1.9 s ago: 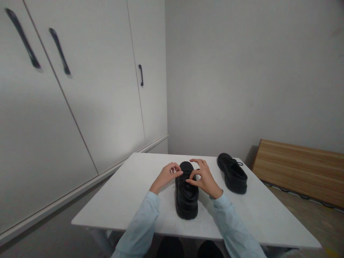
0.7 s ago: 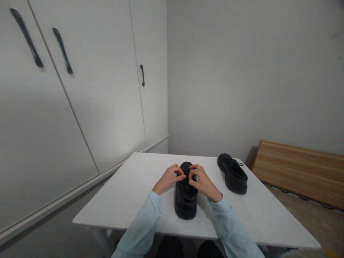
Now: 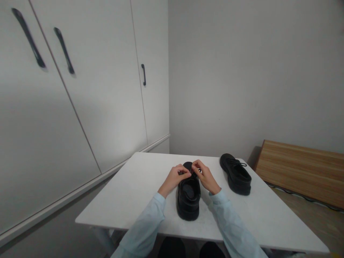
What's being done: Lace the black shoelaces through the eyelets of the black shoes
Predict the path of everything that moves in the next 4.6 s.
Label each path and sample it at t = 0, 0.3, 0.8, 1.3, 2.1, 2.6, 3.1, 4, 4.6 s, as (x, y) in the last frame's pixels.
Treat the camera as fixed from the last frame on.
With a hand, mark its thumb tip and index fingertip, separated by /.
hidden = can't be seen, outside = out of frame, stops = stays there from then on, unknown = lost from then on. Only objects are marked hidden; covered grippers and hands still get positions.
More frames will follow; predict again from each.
left hand: (191, 174)/(190, 175) (193, 178)/(190, 176) (189, 176)/(189, 174) (190, 172)/(190, 170) (176, 160)/(178, 165) (175, 159)/(176, 164) (171, 157)/(172, 163) (170, 156)/(171, 162) (188, 172)/(187, 172)
right hand: (192, 166)/(192, 169) (193, 166)/(193, 169) (193, 167)/(193, 170) (197, 166)/(198, 168) (207, 162)/(205, 169) (208, 163)/(209, 167) (212, 159)/(213, 166) (213, 161)/(214, 168) (197, 173)/(197, 171)

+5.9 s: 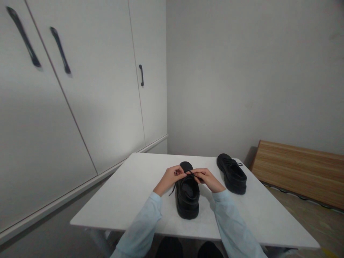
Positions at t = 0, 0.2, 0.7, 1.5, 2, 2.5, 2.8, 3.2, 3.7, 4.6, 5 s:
right hand: (193, 173)/(187, 175) (193, 171)/(188, 172) (191, 172)/(187, 172) (190, 171)/(187, 171) (190, 173)/(187, 170) (190, 174)/(185, 172) (190, 175)/(187, 173) (190, 173)/(190, 174) (191, 173)/(191, 174) (196, 174)/(197, 176) (192, 171)/(196, 177)

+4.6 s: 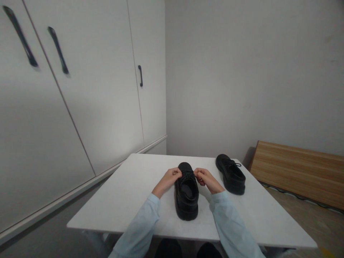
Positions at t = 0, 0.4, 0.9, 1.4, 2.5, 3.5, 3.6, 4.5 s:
black leather shoe: (187, 192) (187, 192) (187, 192) (187, 192) (187, 192) (185, 191) (185, 191) (193, 181)
black shoelace: (188, 174) (188, 173) (188, 175) (187, 175) (189, 176) (213, 159) stops
left hand: (183, 174)/(181, 177) (186, 172)/(181, 177) (183, 174)/(179, 178) (182, 174)/(178, 179) (182, 191)/(184, 184) (174, 195)/(178, 188) stops
right hand: (195, 174)/(196, 177) (191, 172)/(195, 177) (193, 174)/(197, 179) (193, 174)/(197, 180) (195, 170)/(195, 174) (182, 198)/(185, 193) (179, 206)/(183, 198) (197, 190)/(198, 191)

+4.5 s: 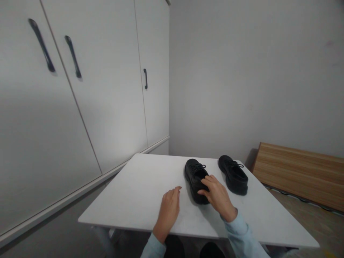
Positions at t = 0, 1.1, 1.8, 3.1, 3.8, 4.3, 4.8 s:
black leather shoe: (197, 181) (214, 169) (214, 168) (213, 169) (213, 170) (204, 173) (191, 185)
left hand: (178, 194)/(182, 189) (177, 196)/(182, 193) (187, 195)/(189, 193) (185, 177)/(188, 177) (183, 176)/(186, 176) (179, 171)/(181, 171) (185, 166)/(187, 161)
right hand: (201, 189)/(202, 190) (217, 174)/(217, 169) (213, 176)/(210, 169) (212, 171)/(213, 165) (212, 173)/(214, 170) (200, 180)/(201, 178) (187, 195)/(189, 193)

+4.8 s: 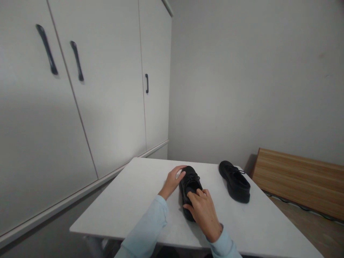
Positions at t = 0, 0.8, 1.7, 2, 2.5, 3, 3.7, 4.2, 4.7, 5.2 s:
left hand: (185, 172)/(187, 167) (192, 184)/(193, 177) (191, 184)/(192, 176) (191, 184)/(192, 174) (191, 184)/(192, 175) (190, 179)/(186, 179) (176, 166)/(175, 169) (187, 173)/(186, 173) (192, 180)/(190, 179) (190, 182)/(191, 179)
right hand: (186, 203)/(188, 201) (199, 168)/(199, 172) (194, 177)/(194, 178) (200, 173)/(200, 175) (218, 167)/(218, 169) (210, 168)/(210, 171) (195, 177)/(194, 178) (196, 177)/(193, 177) (194, 180)/(192, 179) (195, 183)/(193, 179)

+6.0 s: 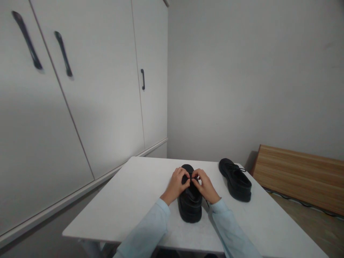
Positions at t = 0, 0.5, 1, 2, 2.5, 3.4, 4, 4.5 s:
left hand: (189, 180)/(189, 179) (189, 180)/(189, 179) (192, 181)/(191, 178) (168, 164)/(174, 164) (160, 161)/(164, 162) (192, 186)/(193, 175) stops
right hand: (194, 179)/(192, 178) (193, 178)/(194, 177) (198, 172)/(199, 174) (218, 164)/(209, 169) (196, 175)/(195, 176) (195, 175)/(195, 177) (194, 176)/(197, 170) (194, 177)/(197, 171)

